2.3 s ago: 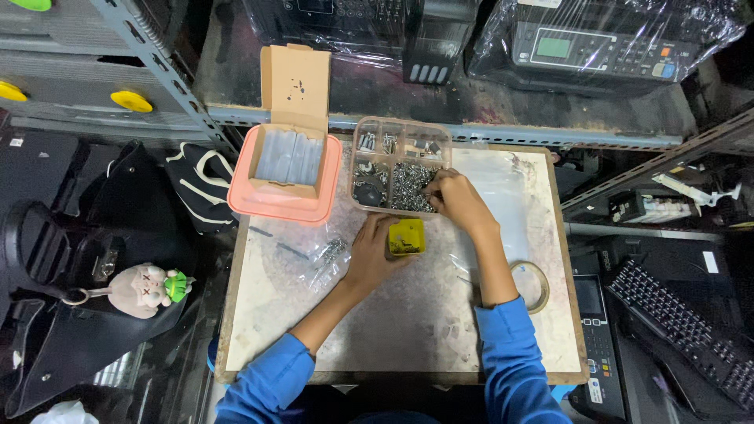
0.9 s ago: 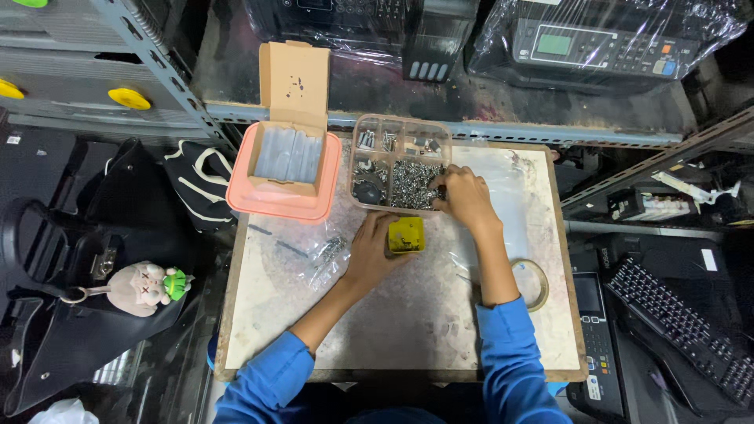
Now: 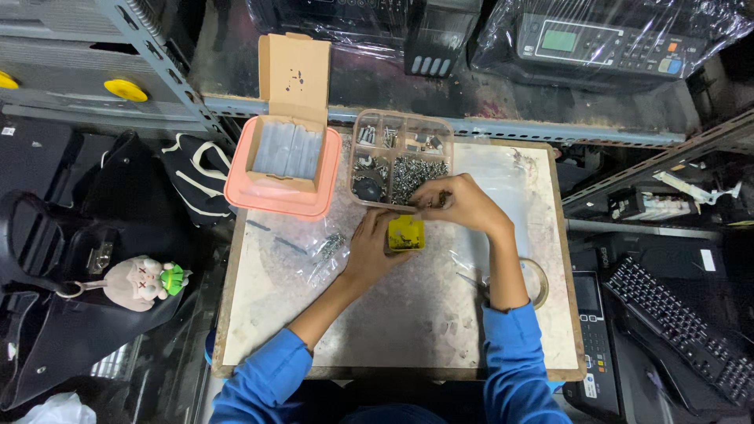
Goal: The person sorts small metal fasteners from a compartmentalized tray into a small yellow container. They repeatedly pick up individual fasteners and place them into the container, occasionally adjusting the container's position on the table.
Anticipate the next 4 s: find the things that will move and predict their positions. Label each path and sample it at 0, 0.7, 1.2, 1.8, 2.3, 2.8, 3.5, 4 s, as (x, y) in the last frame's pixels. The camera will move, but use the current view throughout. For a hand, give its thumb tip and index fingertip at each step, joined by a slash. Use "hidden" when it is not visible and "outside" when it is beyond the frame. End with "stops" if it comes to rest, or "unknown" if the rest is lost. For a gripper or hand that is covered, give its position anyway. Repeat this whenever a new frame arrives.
right hand: (416, 217)/(411, 204) (431, 195)/(427, 191) (425, 190)/(425, 183) (416, 199)/(408, 182) (425, 191)/(419, 188) (430, 179)/(427, 167) (421, 195)/(418, 185) (421, 197)/(417, 190)

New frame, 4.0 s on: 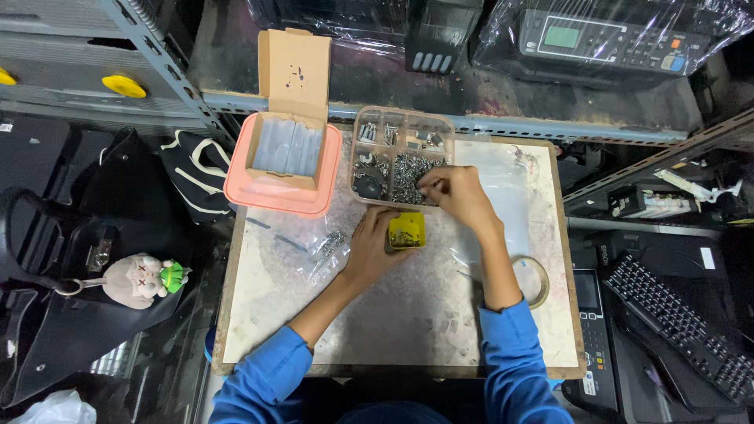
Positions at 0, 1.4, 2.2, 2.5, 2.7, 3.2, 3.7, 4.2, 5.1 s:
right hand: (423, 195)/(418, 188) (423, 193)/(422, 184) (424, 193)/(418, 188) (423, 183)/(422, 174) (422, 178)/(422, 167) (434, 195)/(425, 187) (422, 197)/(419, 192) (421, 196)/(417, 187) (416, 198)/(405, 185)

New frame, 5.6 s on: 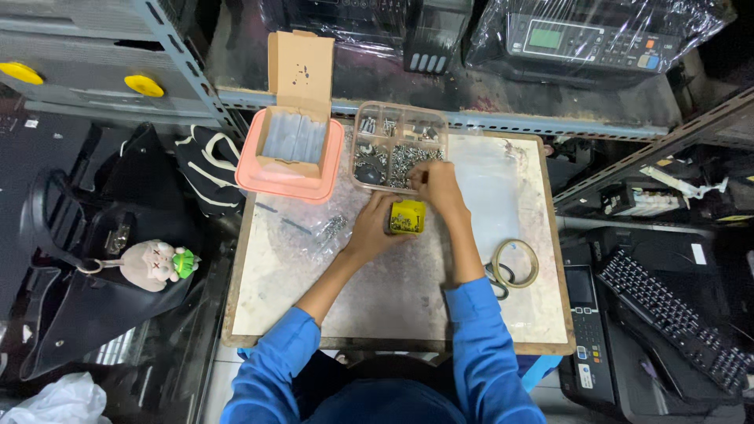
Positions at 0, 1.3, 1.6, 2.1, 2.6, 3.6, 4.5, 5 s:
right hand: (413, 184)/(408, 177) (418, 181)/(407, 176) (418, 183)/(411, 180) (418, 184)/(408, 175) (416, 185)/(412, 180) (417, 206)/(413, 198) (407, 185)/(403, 180) (415, 175)/(413, 169)

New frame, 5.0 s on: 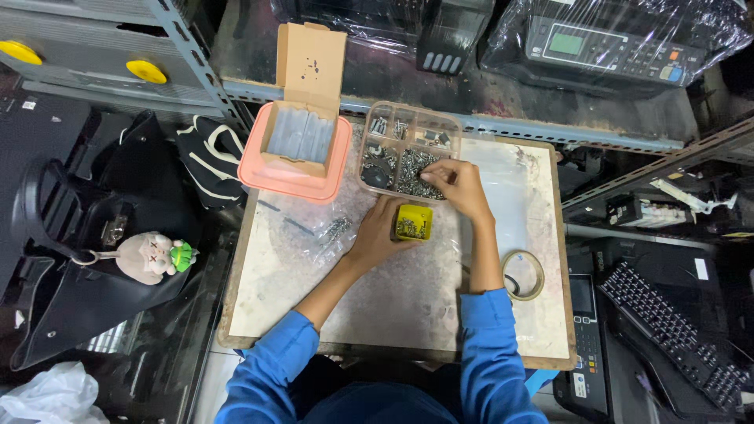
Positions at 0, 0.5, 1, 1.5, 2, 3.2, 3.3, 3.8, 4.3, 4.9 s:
right hand: (424, 180)/(423, 174) (419, 219)/(413, 208) (418, 185)/(413, 172) (420, 190)/(416, 185) (424, 193)/(421, 185) (427, 189)/(429, 180) (427, 186)/(430, 179) (437, 179)/(437, 172) (432, 194)/(431, 183) (427, 216)/(420, 195)

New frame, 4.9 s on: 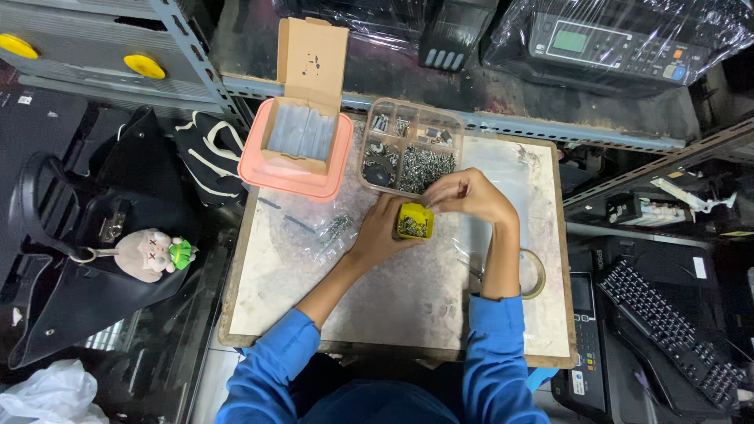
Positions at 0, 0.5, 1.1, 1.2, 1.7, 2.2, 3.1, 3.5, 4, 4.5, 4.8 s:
clear plastic bag: (507, 191) (507, 191) (507, 191) (507, 191) (507, 191) (507, 191) (507, 191) (507, 191) (488, 208) (489, 217) (498, 214)
right hand: (429, 214)/(422, 193) (427, 187)/(424, 176) (430, 189)/(423, 186) (430, 187)/(416, 180) (429, 188)/(423, 183) (433, 172)/(428, 166) (431, 184)/(421, 181) (431, 203)/(421, 197) (469, 197)/(467, 189) (476, 219)/(472, 203) (479, 189)/(472, 167)

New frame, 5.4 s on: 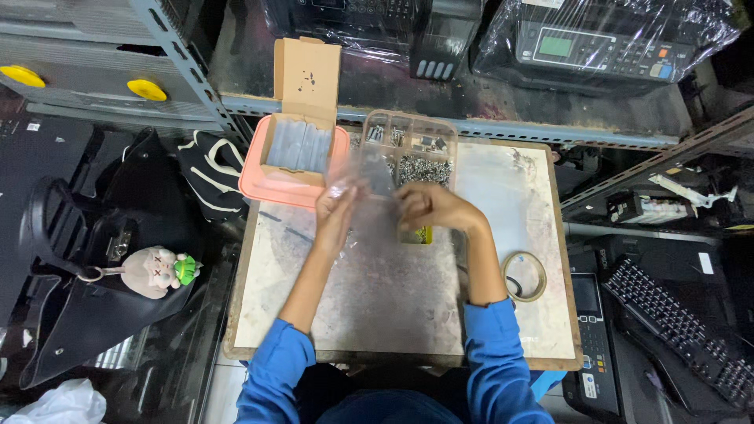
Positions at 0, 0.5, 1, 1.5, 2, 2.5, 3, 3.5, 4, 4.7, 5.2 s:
small yellow container: (416, 232) (416, 232) (416, 232) (416, 232) (416, 232) (416, 232) (416, 232) (416, 232) (418, 226) (460, 232) (446, 253)
clear plastic bag: (375, 224) (364, 205) (374, 225) (385, 223) (389, 224) (391, 224) (391, 232) (401, 240) (396, 247) (399, 259) (402, 268)
left hand: (357, 187)/(355, 174) (318, 179)/(292, 160) (396, 217)/(395, 193) (385, 206)/(385, 198) (373, 200)/(378, 194) (381, 206)/(379, 186) (394, 217)/(386, 195) (373, 200)/(380, 199) (390, 217)/(396, 212) (380, 228)/(389, 224) (393, 234)/(403, 233)
right hand: (401, 232)/(392, 205) (421, 186)/(419, 176) (386, 210)/(395, 207) (385, 192)/(387, 194) (402, 196)/(400, 176) (395, 187)/(391, 182) (391, 203)/(389, 197) (417, 206)/(414, 185) (425, 250)/(429, 206) (464, 255)/(473, 212) (451, 273)/(449, 228)

